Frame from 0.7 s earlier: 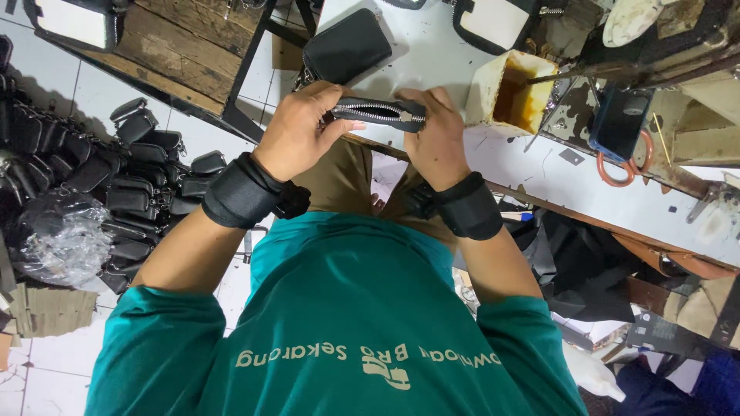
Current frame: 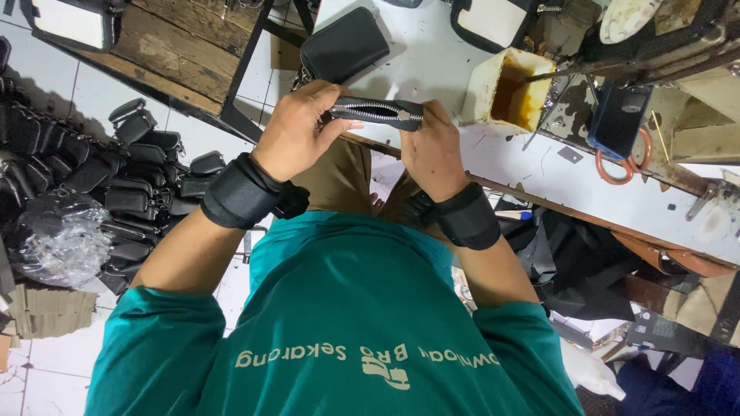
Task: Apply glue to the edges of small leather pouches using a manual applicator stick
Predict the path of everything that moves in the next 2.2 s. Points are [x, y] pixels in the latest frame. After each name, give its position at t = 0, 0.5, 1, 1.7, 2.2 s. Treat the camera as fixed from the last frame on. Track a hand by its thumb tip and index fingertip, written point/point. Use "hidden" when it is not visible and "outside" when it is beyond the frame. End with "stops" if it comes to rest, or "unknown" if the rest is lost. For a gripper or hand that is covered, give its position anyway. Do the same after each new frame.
black and white zippered leather pouch: [376, 113] [375, 111] [370, 104] [334, 64] [308, 30]
small white cigarette-like stick: [393, 91] [391, 91] [440, 112] [486, 101] [525, 93]
left hand: [354, 121]/[348, 100] [355, 120]/[348, 99] [354, 116]/[342, 97] [322, 89]/[313, 60] [276, 14]/outside
right hand: [402, 117]/[398, 120] [398, 114]/[391, 115] [448, 113]/[442, 102] [504, 107]/[500, 95] [531, 91]/[535, 83]

